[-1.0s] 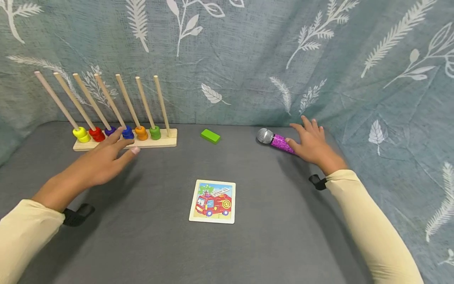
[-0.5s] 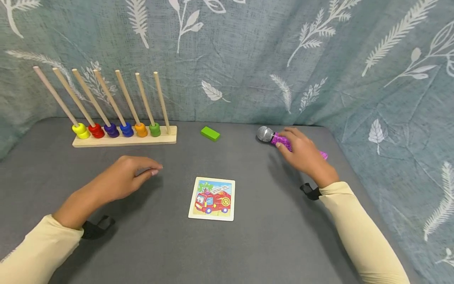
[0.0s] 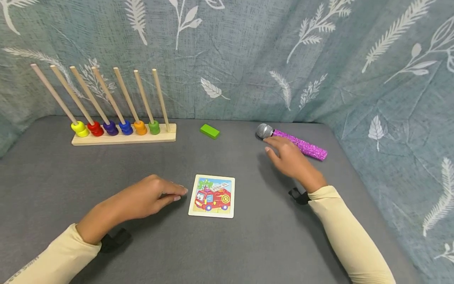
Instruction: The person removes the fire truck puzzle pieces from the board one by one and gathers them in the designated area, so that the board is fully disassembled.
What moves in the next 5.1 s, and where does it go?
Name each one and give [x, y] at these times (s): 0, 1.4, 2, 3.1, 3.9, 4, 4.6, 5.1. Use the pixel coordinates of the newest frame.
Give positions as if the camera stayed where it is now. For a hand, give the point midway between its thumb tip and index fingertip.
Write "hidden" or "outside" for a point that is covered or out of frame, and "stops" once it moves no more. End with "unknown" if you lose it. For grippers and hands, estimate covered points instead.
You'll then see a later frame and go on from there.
left hand: [175, 195] [193, 210] [196, 211] [198, 208] stops
right hand: [255, 144] [226, 167] [220, 169] [200, 180] [196, 180] stops

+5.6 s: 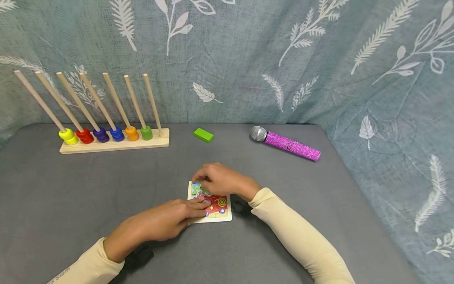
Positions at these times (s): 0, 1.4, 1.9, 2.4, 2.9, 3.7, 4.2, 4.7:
jigsaw piece with green tree: [196, 189] [204, 184] [220, 178] [238, 179] [241, 176] [243, 174] stops
right hand: [190, 181] [197, 178] [212, 172] [230, 173] [234, 171] [235, 169] stops

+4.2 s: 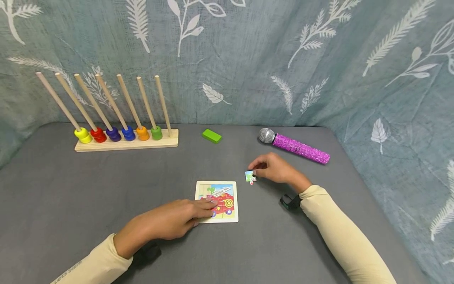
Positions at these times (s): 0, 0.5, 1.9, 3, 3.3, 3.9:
right hand: [243, 170] [240, 169] [208, 180] [202, 187] stops

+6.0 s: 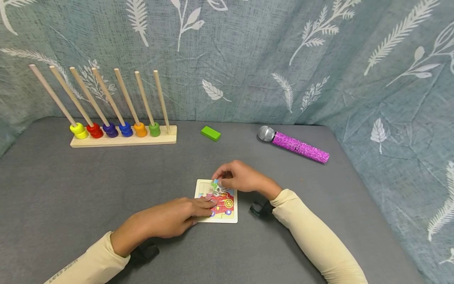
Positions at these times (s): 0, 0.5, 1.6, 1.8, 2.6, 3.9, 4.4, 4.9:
jigsaw piece with sky and leaves: [218, 185] [220, 184] [223, 183] [226, 181] [243, 172] [263, 173] stops
right hand: [208, 181] [210, 181] [214, 177] [217, 176] [232, 166] [252, 166] stops

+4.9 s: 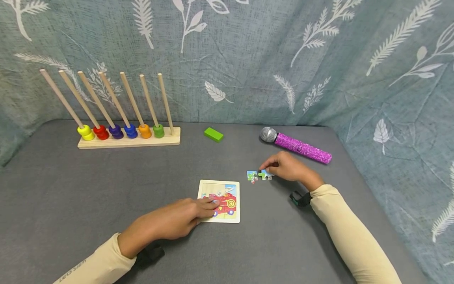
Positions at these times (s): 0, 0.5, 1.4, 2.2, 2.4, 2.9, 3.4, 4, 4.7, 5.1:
right hand: [254, 169] [256, 168] [249, 166] [238, 170] [235, 172] [229, 175] [221, 180] [216, 186] [215, 188] [214, 184]

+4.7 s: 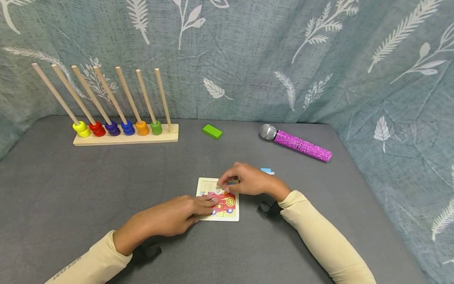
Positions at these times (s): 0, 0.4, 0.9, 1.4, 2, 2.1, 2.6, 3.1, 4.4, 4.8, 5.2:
jigsaw piece with ladder tip and red tab: [230, 187] [230, 187] [230, 187] [231, 189] [233, 188] [233, 187] [240, 186] [252, 182] [279, 176] [282, 175] [281, 173]
right hand: [214, 187] [213, 183] [217, 181] [218, 184] [219, 182] [220, 180] [228, 178] [241, 175] [267, 169] stops

